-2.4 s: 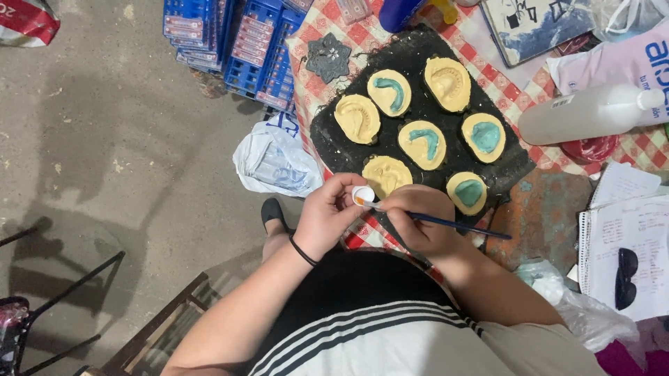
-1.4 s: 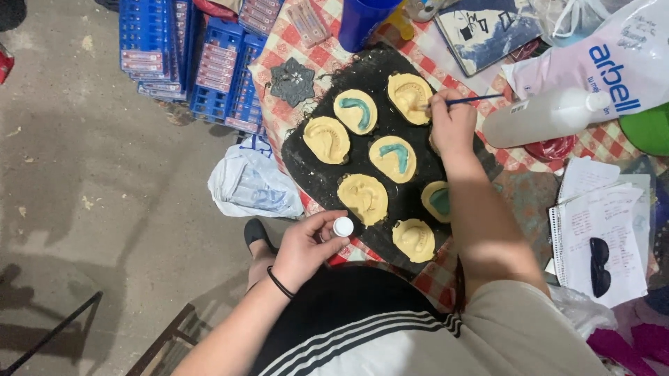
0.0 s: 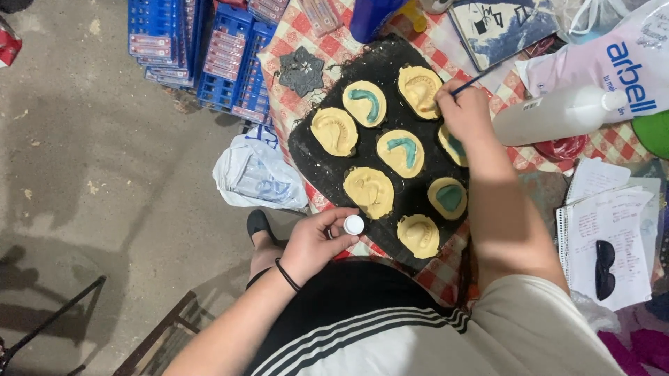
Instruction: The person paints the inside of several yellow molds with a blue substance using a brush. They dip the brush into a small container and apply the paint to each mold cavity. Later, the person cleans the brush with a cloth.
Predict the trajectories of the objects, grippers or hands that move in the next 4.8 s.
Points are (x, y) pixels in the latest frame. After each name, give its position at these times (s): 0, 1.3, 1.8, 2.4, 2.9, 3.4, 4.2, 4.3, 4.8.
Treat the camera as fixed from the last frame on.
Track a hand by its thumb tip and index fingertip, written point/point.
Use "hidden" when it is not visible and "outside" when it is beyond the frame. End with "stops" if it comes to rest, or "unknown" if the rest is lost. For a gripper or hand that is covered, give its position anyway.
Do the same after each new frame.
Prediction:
blue-handled paintbrush: (463, 87) (444, 61) (447, 69) (455, 90) (450, 87) (438, 71) (465, 86) (468, 84) (475, 91)
right hand: (440, 93)/(436, 99) (434, 65)/(438, 68) (438, 73)/(434, 75) (440, 85)/(436, 81) (436, 89)/(436, 88) (428, 82)/(433, 95) (456, 91)/(448, 93) (457, 92)/(451, 93) (453, 90)/(449, 85)

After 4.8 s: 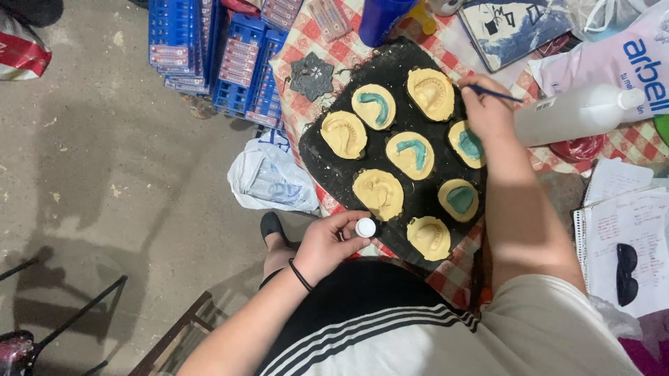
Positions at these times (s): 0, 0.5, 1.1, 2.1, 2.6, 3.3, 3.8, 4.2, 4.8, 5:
blue-handled paintbrush: (486, 92) (494, 82) (465, 81) (507, 78) (455, 196) (419, 227) (488, 96) (498, 51) (512, 72) (513, 82)
small white bottle cap: (365, 228) (365, 227) (366, 226) (363, 223) (357, 205) (357, 214) (353, 216) (358, 220) stops
left hand: (368, 243)/(366, 218) (366, 242)/(366, 217) (369, 239)/(369, 215) (366, 240)/(364, 214) (360, 222)/(358, 194) (362, 223)/(360, 200) (360, 231)/(352, 205) (363, 234)/(362, 213) (363, 233)/(363, 213) (368, 235)/(364, 211)
right hand: (463, 91)/(459, 87) (473, 86)/(463, 88) (441, 86)/(428, 84) (484, 73)/(476, 73) (407, 189)/(398, 193) (383, 219)/(374, 224) (454, 92)/(450, 90) (466, 54)/(461, 55) (488, 74)/(481, 75) (486, 82)/(480, 88)

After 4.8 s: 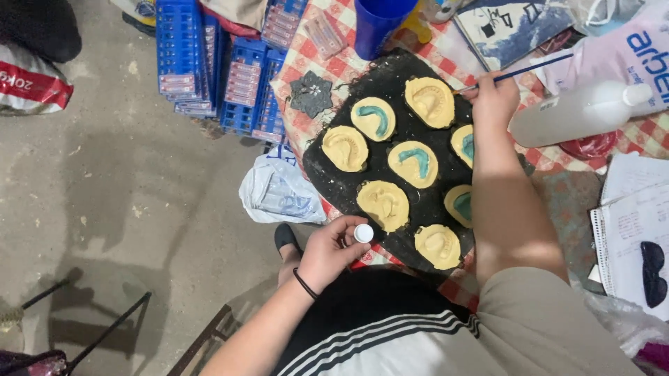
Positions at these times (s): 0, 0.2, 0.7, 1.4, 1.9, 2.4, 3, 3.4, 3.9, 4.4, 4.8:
blue-handled paintbrush: (510, 74) (512, 84) (495, 137) (590, 134) (618, 165) (582, 227) (646, 224) (599, 205) (582, 212) (579, 264) (585, 257)
small white bottle cap: (364, 233) (368, 233) (371, 228) (399, 216) (457, 188) (475, 196) (419, 256) (452, 247) (505, 221) (500, 223) (507, 225)
large translucent plastic bottle: (575, 114) (575, 114) (575, 114) (587, 108) (609, 132) (548, 210) (619, 204) (576, 193) (569, 191) (587, 197) (587, 197)
left hand: (368, 246)/(367, 226) (373, 248)/(368, 224) (374, 245)/(371, 219) (401, 224)/(414, 213) (456, 201)/(462, 187) (466, 217)/(480, 182) (418, 274)/(422, 250) (449, 265)/(458, 240) (493, 225)/(519, 218) (487, 227)/(513, 221) (493, 231)/(520, 225)
right hand: (486, 77)/(480, 80) (485, 86)/(479, 92) (466, 131)/(459, 133) (547, 107)/(633, 114) (549, 138)/(662, 125) (492, 229)/(597, 181) (569, 205)/(663, 192) (533, 204)/(609, 180) (528, 212)/(593, 186) (576, 241)/(557, 227) (580, 236)/(561, 221)

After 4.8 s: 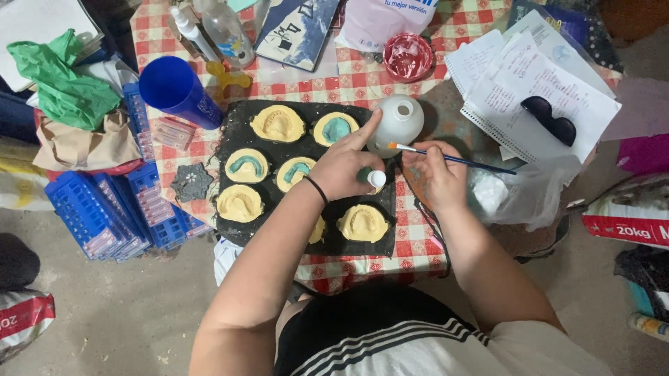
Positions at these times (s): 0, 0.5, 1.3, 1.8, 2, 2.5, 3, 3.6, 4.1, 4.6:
blue-handled paintbrush: (452, 159) (457, 150) (469, 173) (469, 168) (468, 132) (467, 147) (473, 123) (419, 126) (411, 126) (410, 122)
small white bottle cap: (376, 179) (378, 179) (384, 169) (385, 170) (392, 170) (408, 152) (406, 152) (358, 138) hidden hidden
left hand: (372, 189)/(384, 172) (373, 190)/(385, 172) (388, 183)/(389, 160) (388, 184)/(388, 160) (393, 183)/(393, 161) (410, 166)/(409, 142) (410, 164)/(407, 141) (362, 149)/(355, 134) (386, 121)/(386, 99) (389, 119)/(407, 115)
right hand: (435, 147)/(419, 144) (443, 137)/(426, 133) (445, 165)/(434, 157) (446, 158)/(434, 152) (443, 122)/(435, 115) (439, 129)/(432, 129) (448, 109)/(434, 113) (374, 154)/(416, 100) (368, 146)/(410, 102) (369, 145)/(407, 102)

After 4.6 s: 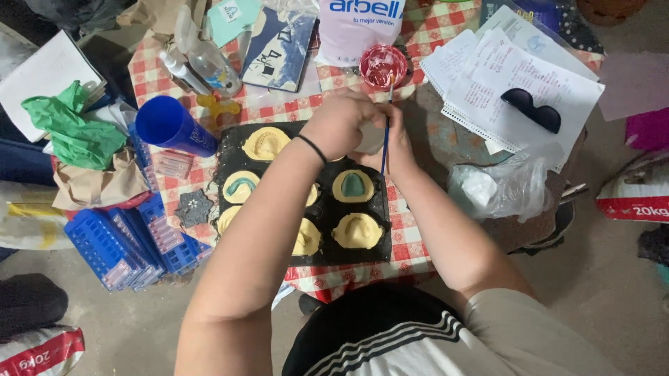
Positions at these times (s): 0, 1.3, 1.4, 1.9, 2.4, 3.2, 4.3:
blue-handled paintbrush: (387, 127) (387, 129) (388, 127) (388, 128) (368, 58) (330, 102) outside
large translucent plastic bottle: (372, 136) (375, 134) (371, 130) (373, 133) (341, 71) (310, 114) hidden
left hand: (363, 127)/(380, 122) (376, 133)/(388, 120) (370, 122)/(357, 103) (375, 139)/(374, 120) (281, 321)/(290, 305) outside outside
right hand: (351, 154)/(381, 109) (351, 148)/(376, 106) (351, 154)/(379, 108) (359, 152)/(381, 105) (334, 77)/(362, 36) (318, 106)/(326, 85) outside

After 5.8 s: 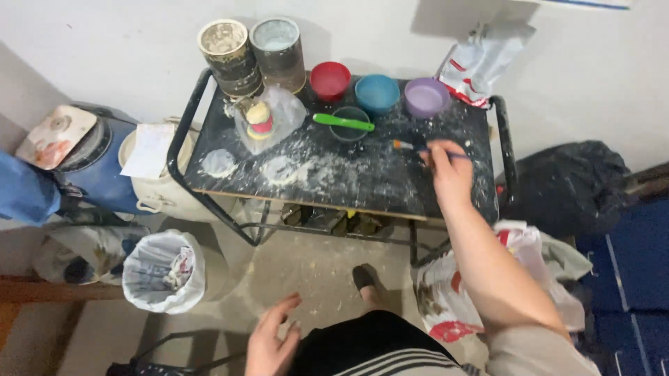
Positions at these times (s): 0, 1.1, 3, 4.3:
blue-handled paintbrush: (433, 150) (390, 74) (217, 305) outside
left hand: (294, 327)/(299, 301) (321, 236)/(315, 221) outside outside
right hand: (436, 146)/(429, 147) (384, 74)/(379, 83) (215, 312)/(212, 311) outside

